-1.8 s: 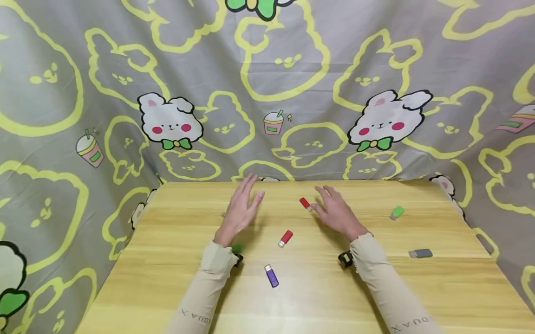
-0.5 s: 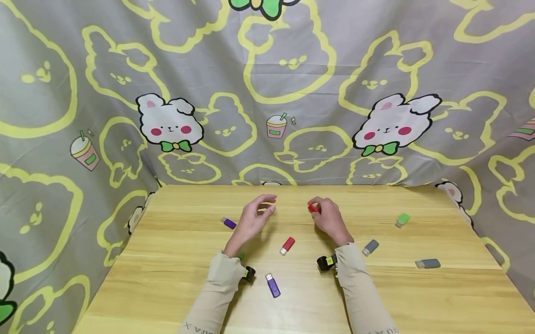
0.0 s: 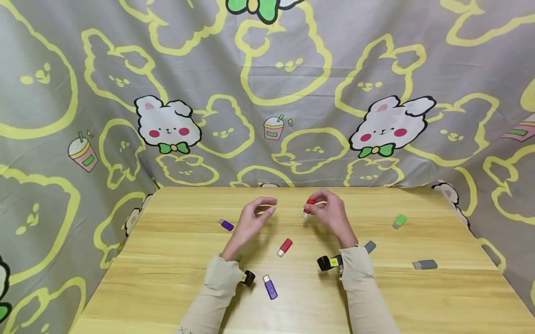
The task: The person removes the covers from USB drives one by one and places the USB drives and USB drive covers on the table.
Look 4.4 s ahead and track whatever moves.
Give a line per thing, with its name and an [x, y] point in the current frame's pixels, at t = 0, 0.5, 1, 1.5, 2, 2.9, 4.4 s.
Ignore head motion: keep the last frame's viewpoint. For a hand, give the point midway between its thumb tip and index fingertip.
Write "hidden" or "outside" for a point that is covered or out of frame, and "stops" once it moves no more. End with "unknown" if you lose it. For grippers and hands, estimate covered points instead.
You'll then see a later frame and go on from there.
red USB drive: [310, 202] [291, 208] [286, 211] [285, 212] [286, 212] [286, 215] [299, 209]
clear USB cap: [306, 212] [285, 212] [279, 210] [280, 213] hidden hidden [273, 210]
right hand: [309, 205] [294, 204] [290, 211] [286, 214] [285, 215] [285, 217] [299, 208]

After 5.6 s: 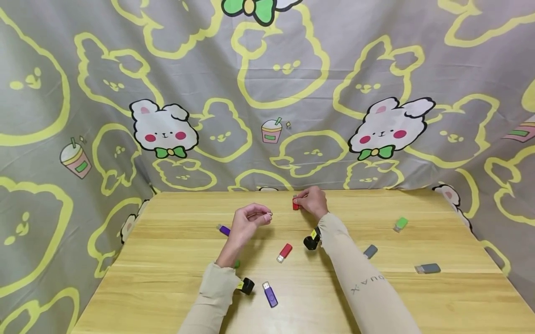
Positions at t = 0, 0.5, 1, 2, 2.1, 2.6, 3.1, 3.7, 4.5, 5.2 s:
clear USB cap: [271, 213] [270, 214] [270, 215] [275, 213] [277, 210] [284, 204] stops
left hand: [270, 215] [270, 216] [270, 217] [277, 214] [278, 211] [285, 204] [288, 205] [286, 202] [275, 208] [275, 214]
right hand: [297, 201] [298, 201] [302, 204] [345, 222] [349, 225] [366, 235] [376, 237] [379, 240] [371, 248] [365, 255]

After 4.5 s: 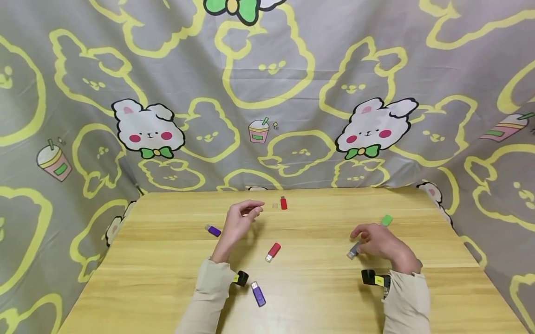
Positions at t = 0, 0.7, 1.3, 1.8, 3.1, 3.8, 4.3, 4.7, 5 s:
gray USB drive: [355, 250] [352, 249] [344, 239] [322, 225] [291, 219] [288, 220] [288, 221] [287, 221] [300, 220]
clear USB cap: [350, 255] [347, 253] [338, 239] [316, 222] [284, 216] [282, 217] [282, 219] [281, 219] [266, 211]
left hand: [263, 208] [263, 214] [267, 215] [273, 217] [283, 221] [284, 219] [284, 220] [282, 219] [267, 212]
right hand: [357, 246] [351, 253] [343, 241] [322, 226] [294, 222] [290, 223] [289, 225] [291, 225] [304, 223]

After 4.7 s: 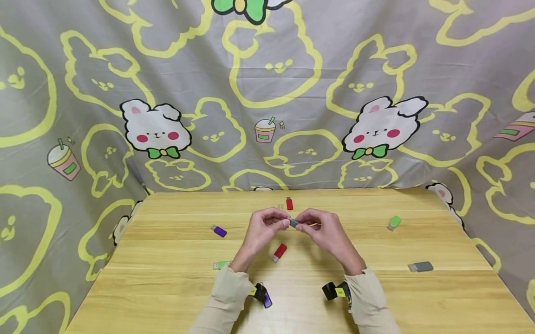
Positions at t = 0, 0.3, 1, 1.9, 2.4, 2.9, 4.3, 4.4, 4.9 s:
gray USB drive: [293, 222] [307, 220] [310, 219] [314, 203] stops
clear USB cap: [288, 219] [272, 211] [276, 215] [275, 217] [276, 218] [277, 219] [300, 203] [301, 203] [304, 206]
left hand: [288, 220] [273, 212] [278, 217] [277, 219] [277, 220] [278, 221] [302, 202] stops
right hand: [298, 226] [310, 223] [311, 219] [316, 201] [315, 200] [318, 202] [369, 216] [375, 216] [393, 219]

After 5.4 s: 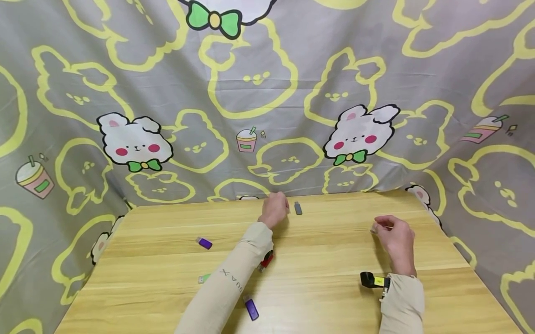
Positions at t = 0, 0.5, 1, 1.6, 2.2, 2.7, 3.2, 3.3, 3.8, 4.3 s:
green USB drive: [378, 223] [378, 223] [378, 223] [378, 226] [349, 210] [314, 210] [293, 216] [290, 217] [277, 223] [276, 227]
clear USB cap: hidden hidden hidden hidden [347, 220] [309, 220] [285, 224] [282, 223] [270, 224] [270, 225]
left hand: [288, 210] [288, 206] [263, 210] [243, 216] [256, 222] [260, 223] [270, 225] stops
right hand: [378, 225] [378, 222] [381, 223] [381, 227] [350, 210] [312, 210] [295, 214] [292, 215] [284, 222] [278, 228]

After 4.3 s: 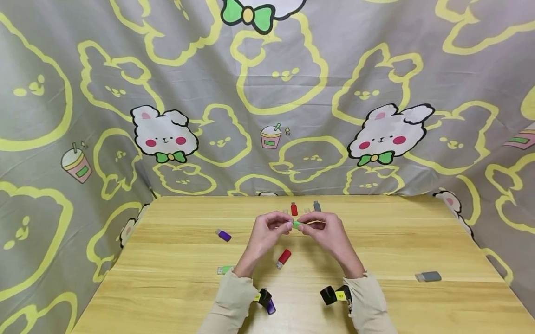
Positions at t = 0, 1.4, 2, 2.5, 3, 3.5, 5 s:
green USB drive: [297, 225] [319, 224] [341, 216] [340, 203] [341, 207] stops
clear USB cap: [291, 223] [276, 218] [280, 222] [281, 222] [280, 223] [281, 222] [332, 211]
left hand: [293, 225] [277, 218] [282, 222] [281, 223] [280, 223] [282, 222] [335, 210]
right hand: [299, 226] [322, 225] [342, 214] [343, 201] [344, 206] [350, 204] [420, 233]

